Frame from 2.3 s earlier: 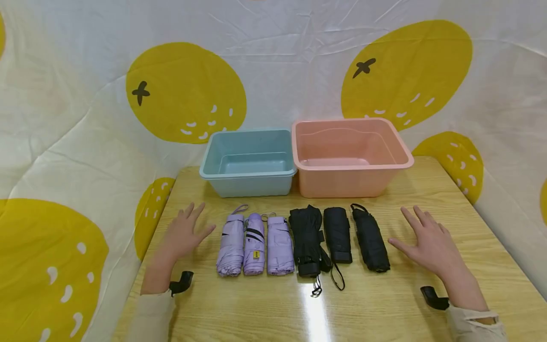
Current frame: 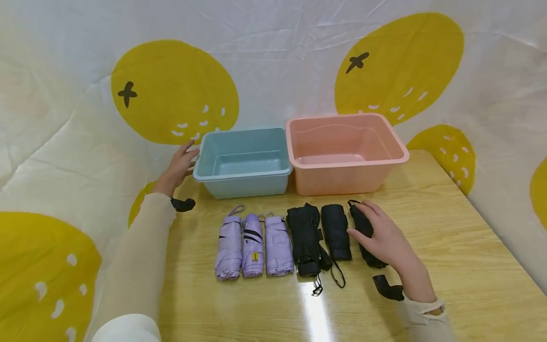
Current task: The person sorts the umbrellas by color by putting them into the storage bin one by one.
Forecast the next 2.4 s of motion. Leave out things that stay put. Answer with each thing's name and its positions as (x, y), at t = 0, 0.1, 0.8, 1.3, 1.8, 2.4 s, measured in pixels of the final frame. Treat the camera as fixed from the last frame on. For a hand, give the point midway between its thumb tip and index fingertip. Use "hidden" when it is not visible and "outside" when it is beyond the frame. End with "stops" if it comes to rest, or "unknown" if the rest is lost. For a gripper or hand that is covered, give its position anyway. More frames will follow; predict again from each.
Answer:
right hand: (352, 219) (349, 219) (328, 232) (314, 237) (270, 230) (218, 245)

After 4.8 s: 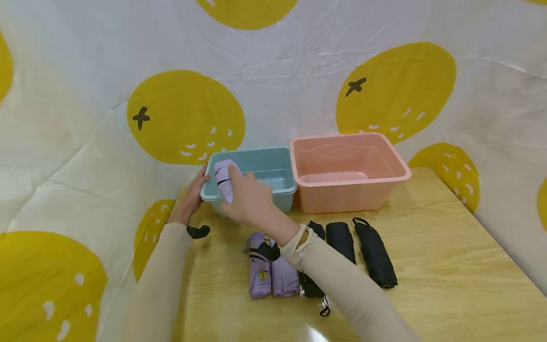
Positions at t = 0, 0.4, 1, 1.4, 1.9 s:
lavender folded umbrella with thin black stripe: (227, 185) (229, 166) (226, 168) (227, 173) (229, 177)
right hand: (224, 188) (222, 161) (219, 159) (219, 165) (222, 175)

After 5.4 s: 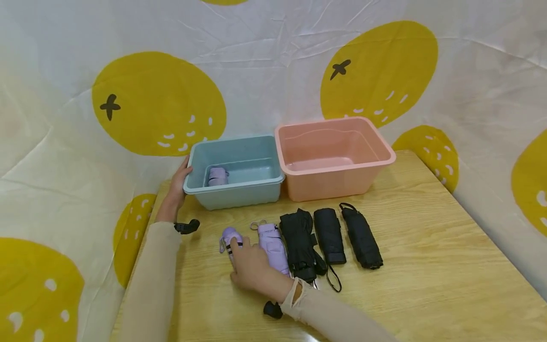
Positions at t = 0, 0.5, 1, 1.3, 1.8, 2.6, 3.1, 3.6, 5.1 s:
lavender folded umbrella with black stripes and yellow label: (237, 255) (234, 255) (234, 251) (235, 248) (236, 240) (226, 220) (220, 207) (218, 191) (215, 167)
right hand: (229, 259) (227, 256) (227, 251) (229, 247) (231, 237) (220, 221) (212, 204) (208, 188) (207, 159)

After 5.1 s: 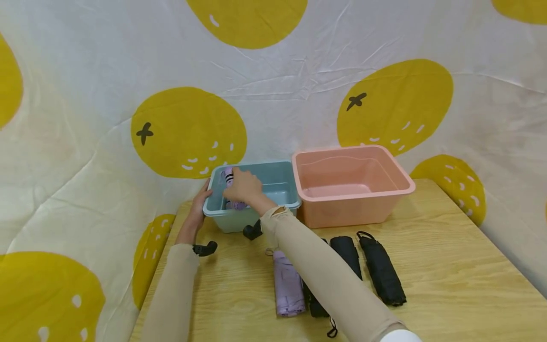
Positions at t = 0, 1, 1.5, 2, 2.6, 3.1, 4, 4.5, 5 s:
lavender folded umbrella with black stripes and yellow label: (234, 188) (242, 186) (244, 192) hidden hidden (254, 200) stops
right hand: (227, 180) (236, 180) (242, 187) unknown

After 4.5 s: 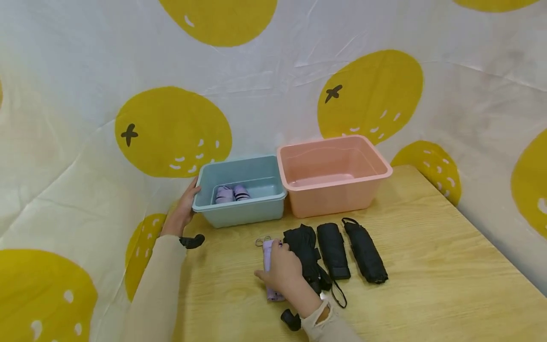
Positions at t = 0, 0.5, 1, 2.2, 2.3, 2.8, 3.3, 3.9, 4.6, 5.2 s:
plain lavender folded umbrella: (273, 269) (270, 270) (260, 257) (257, 179) (256, 176) (249, 171) (248, 174) (252, 179) (252, 184) (254, 194)
right hand: (264, 263) (264, 269) (255, 251) (249, 170) (248, 168) (241, 165) (242, 167) (245, 172) (249, 181) (250, 193)

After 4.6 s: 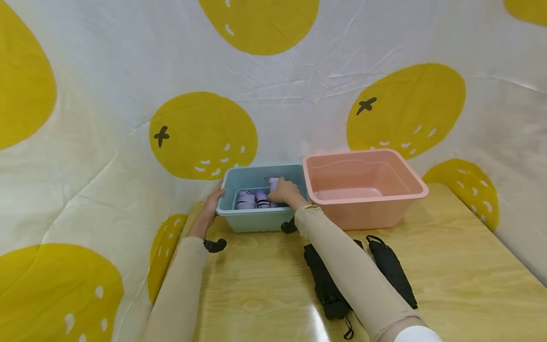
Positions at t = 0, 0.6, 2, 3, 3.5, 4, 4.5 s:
plain lavender folded umbrella: (276, 192) (277, 201) (288, 200) stops
bulky black folded umbrella: (327, 282) (327, 282) (327, 282) (327, 282) (329, 275) (322, 268) (323, 261)
right hand: (273, 188) (273, 200) (281, 219) (325, 253) (322, 267) (313, 263) (318, 252)

